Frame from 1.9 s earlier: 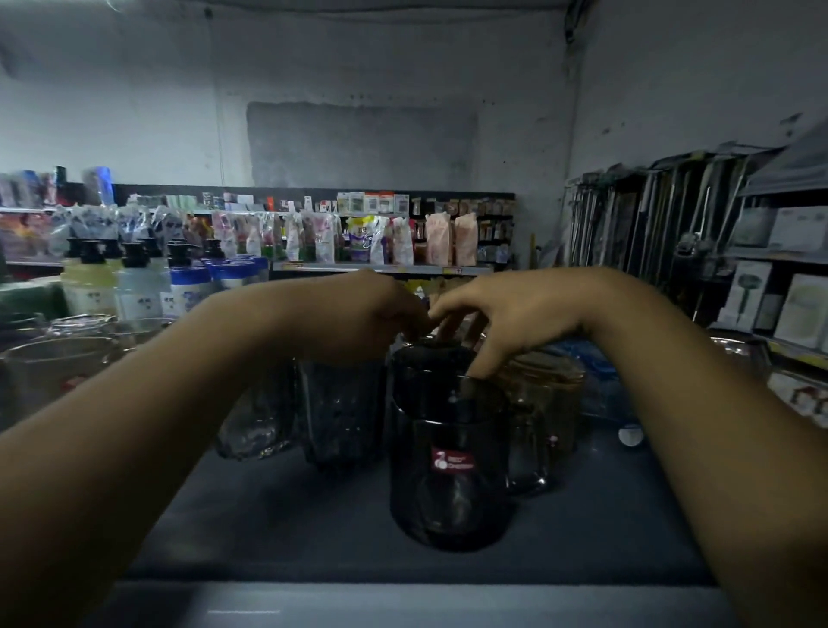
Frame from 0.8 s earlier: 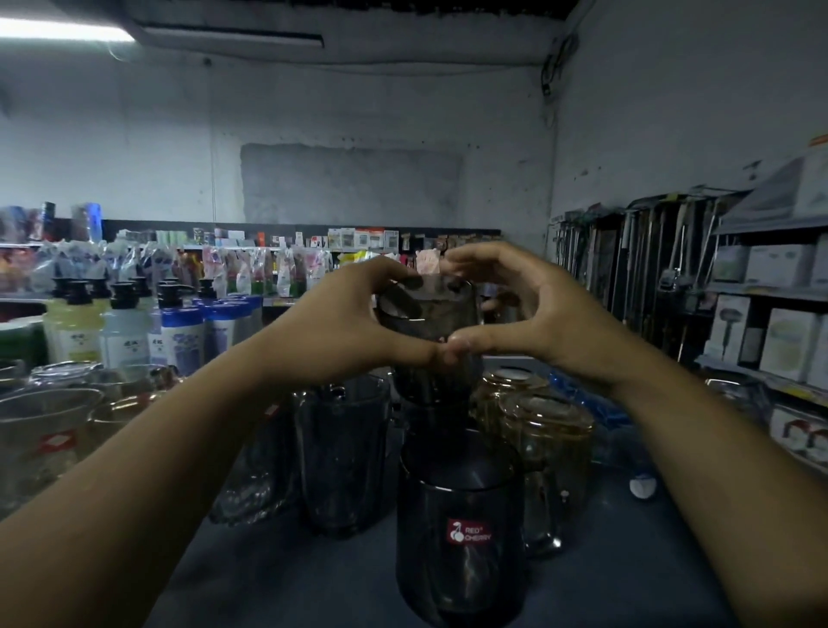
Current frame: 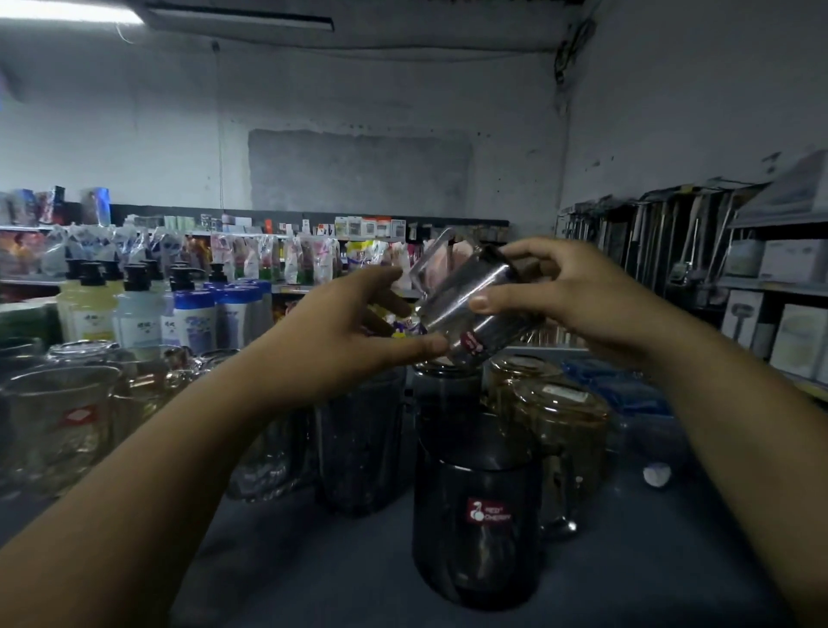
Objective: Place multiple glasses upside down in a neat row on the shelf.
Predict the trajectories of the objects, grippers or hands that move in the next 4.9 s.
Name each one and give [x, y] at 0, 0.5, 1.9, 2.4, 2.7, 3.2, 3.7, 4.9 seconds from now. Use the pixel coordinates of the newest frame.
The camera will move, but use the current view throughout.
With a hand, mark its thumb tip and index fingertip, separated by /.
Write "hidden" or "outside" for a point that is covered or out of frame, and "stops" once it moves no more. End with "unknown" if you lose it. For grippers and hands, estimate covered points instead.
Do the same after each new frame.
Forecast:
dark smoked glass mug: [479, 511] [479, 511] [479, 511] [480, 499] [476, 497] [480, 439] [488, 515] [470, 499]
dark smoked glass mug: [468, 308] [473, 395] [458, 400] [451, 399] stops
left hand: [447, 350]/[413, 262] [425, 324]/[422, 293] [439, 326]/[445, 312] [491, 510]/[472, 453] [521, 548]/[439, 494] [462, 534]/[437, 541] [437, 570]/[412, 503] [393, 443]/[378, 382]
right hand: [481, 308]/[481, 264] [431, 393]/[457, 358] [450, 370]/[442, 363] [543, 468]/[512, 410] [535, 512]/[529, 410] [511, 531]/[532, 380] [432, 540]/[459, 425] [472, 373]/[435, 366]

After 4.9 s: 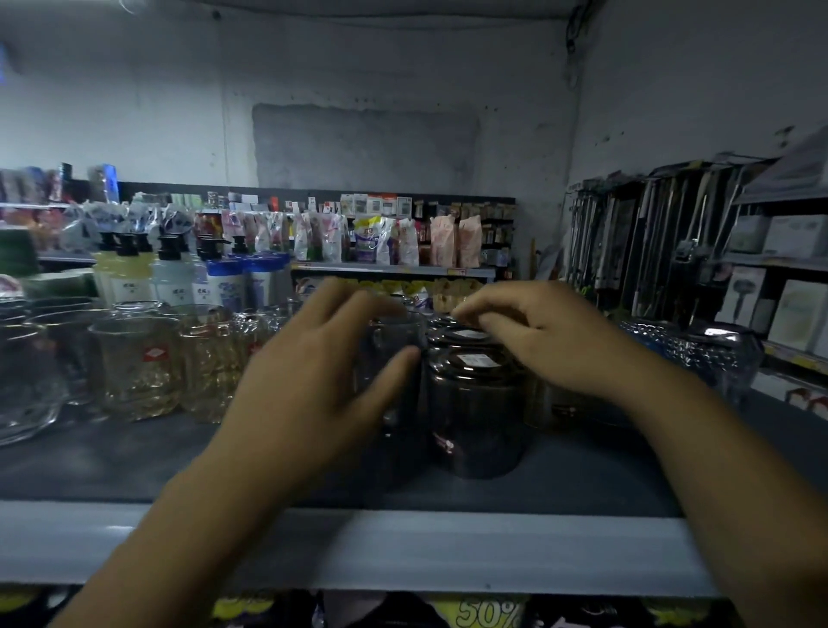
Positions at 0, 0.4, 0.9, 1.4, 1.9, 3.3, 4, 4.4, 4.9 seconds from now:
tall gray glass mug: [392, 369] [381, 366] [368, 243] [369, 259] [386, 301] [389, 373] [389, 382] stops
tall gray glass mug: [301, 368] [301, 368] [301, 368] [301, 368] [301, 368] [303, 366] [261, 259] [296, 291] [307, 368]
left hand: [420, 358]/[405, 317] [388, 341]/[381, 339] [336, 254]/[338, 250] [338, 313]/[342, 308] [320, 337]/[304, 313] [323, 334]/[307, 346] [184, 264]/[223, 283] [203, 323]/[220, 333] [186, 281]/[193, 287]
right hand: [480, 318]/[448, 312] [426, 313]/[405, 298] [432, 231]/[428, 260] [396, 239]/[388, 254] [380, 280]/[392, 227] [342, 363]/[383, 305] [281, 222]/[322, 248] [245, 244]/[307, 248] [239, 331]/[302, 302]

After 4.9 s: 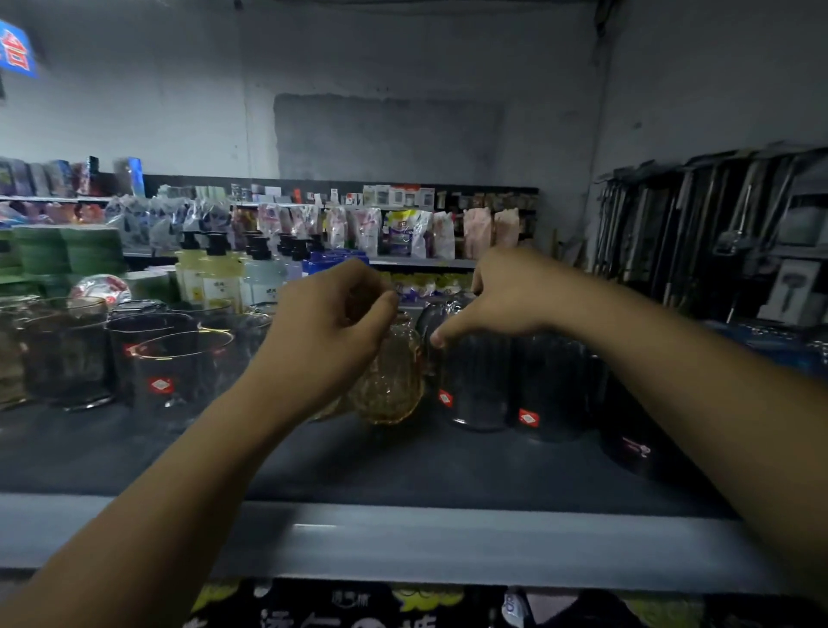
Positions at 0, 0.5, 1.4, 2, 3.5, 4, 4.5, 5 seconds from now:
tall gray glass mug: [554, 386] [554, 386] [542, 381] stops
gray glass mug: hidden hidden hidden [460, 307] [463, 273] [457, 311] [462, 309] hidden
left hand: [390, 292]/[392, 298] [472, 309]/[470, 301] [472, 353]/[477, 322] [482, 309]/[461, 294] [414, 272]/[406, 252] [431, 279]/[426, 272] [445, 292]/[445, 296] [463, 300]/[473, 298]
right hand: [427, 339]/[491, 311] [475, 322]/[478, 289] [523, 349]/[528, 325] [486, 267]/[471, 258] [434, 251]/[484, 219] [425, 314]/[460, 292] [444, 310]/[460, 304] [537, 302]/[509, 300]

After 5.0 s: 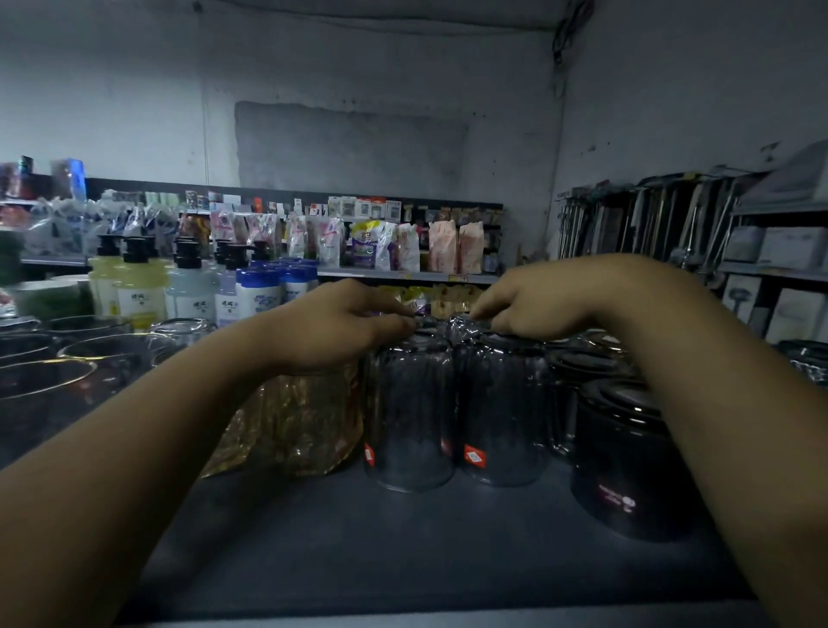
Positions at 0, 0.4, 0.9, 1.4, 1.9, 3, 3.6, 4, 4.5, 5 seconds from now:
ribbed amber glass mug: hidden hidden hidden hidden hidden [257, 342] [237, 258] [273, 264] [258, 326] [255, 345]
left hand: [411, 316]/[424, 315] [416, 316]/[423, 317] [417, 314]/[424, 313] [418, 314]/[421, 317] [384, 304]/[386, 308] [285, 334]/[281, 336] [220, 241]/[229, 216] [215, 298]/[231, 248] [196, 314]/[207, 296] [186, 321]/[198, 323]
right hand: [498, 319]/[468, 317] [486, 325]/[463, 317] [481, 324]/[466, 324] [480, 326]/[467, 324] [403, 315]/[393, 307] [286, 324]/[283, 323] [251, 262]/[299, 272] [230, 250]/[283, 216] [207, 324]/[254, 290] [228, 346]/[251, 333]

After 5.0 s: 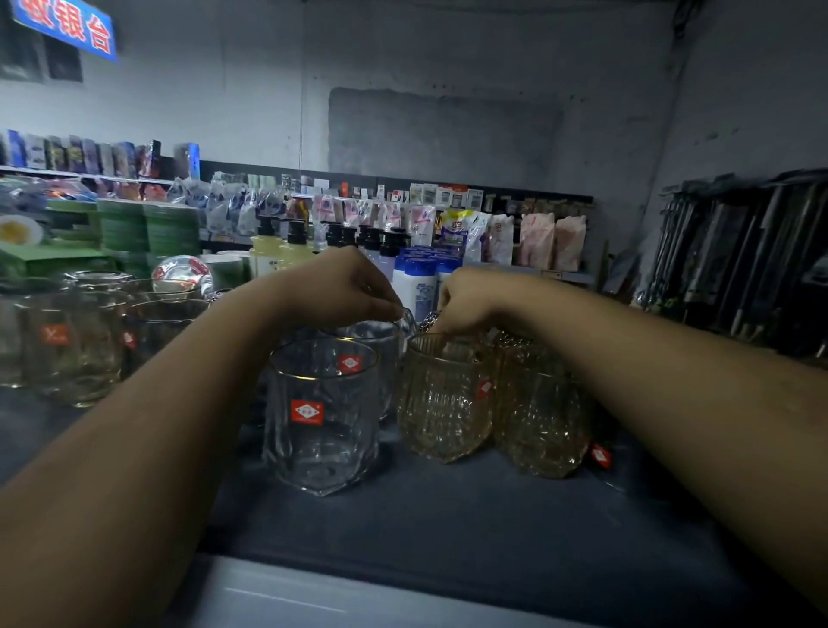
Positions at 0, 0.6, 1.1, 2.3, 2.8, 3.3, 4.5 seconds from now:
textured amber glass mug: [543, 417] [543, 417] [543, 417] [543, 417] [545, 417] [617, 484] [622, 417]
left hand: [402, 307]/[405, 309] [397, 310]/[403, 312] [394, 312]/[400, 312] [443, 318]/[457, 321] [504, 420]/[519, 352] [676, 527]/[628, 421] [517, 500]/[501, 439]
right hand: [425, 333]/[440, 322] [439, 330]/[443, 320] [446, 329]/[448, 327] [515, 331]/[503, 325] [555, 410]/[562, 397] [645, 463]/[613, 436] [590, 457]/[601, 326]

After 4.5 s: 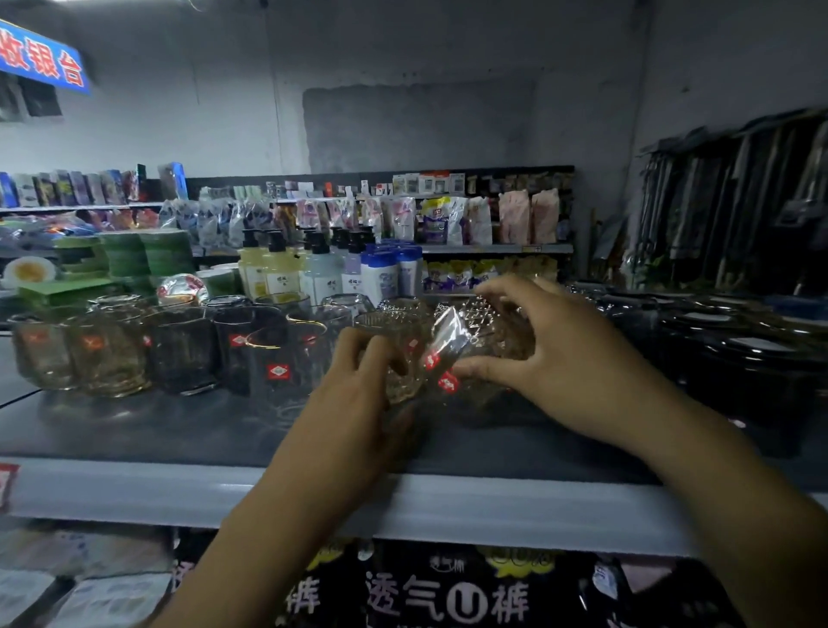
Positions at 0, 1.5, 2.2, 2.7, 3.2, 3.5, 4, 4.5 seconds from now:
textured amber glass mug: [481, 347] [457, 355] [447, 379] [449, 363] [452, 352] [458, 353] stops
ribbed amber glass mug: [392, 356] [384, 308] [414, 326] [393, 362] [396, 370] [399, 368] [393, 359] [394, 358]
left hand: [423, 412]/[408, 373] [356, 306]/[362, 323] [387, 378]/[394, 372] [344, 403]/[346, 388] [407, 376]/[414, 299] [412, 368]/[416, 312] [404, 360]/[406, 308] [403, 356]/[405, 304]
right hand: [451, 372]/[466, 288] [442, 368]/[449, 320] [394, 298]/[432, 277] [338, 355]/[399, 301] [439, 359]/[442, 308] [461, 393]/[466, 345] [470, 385]/[464, 343] [465, 373]/[460, 331]

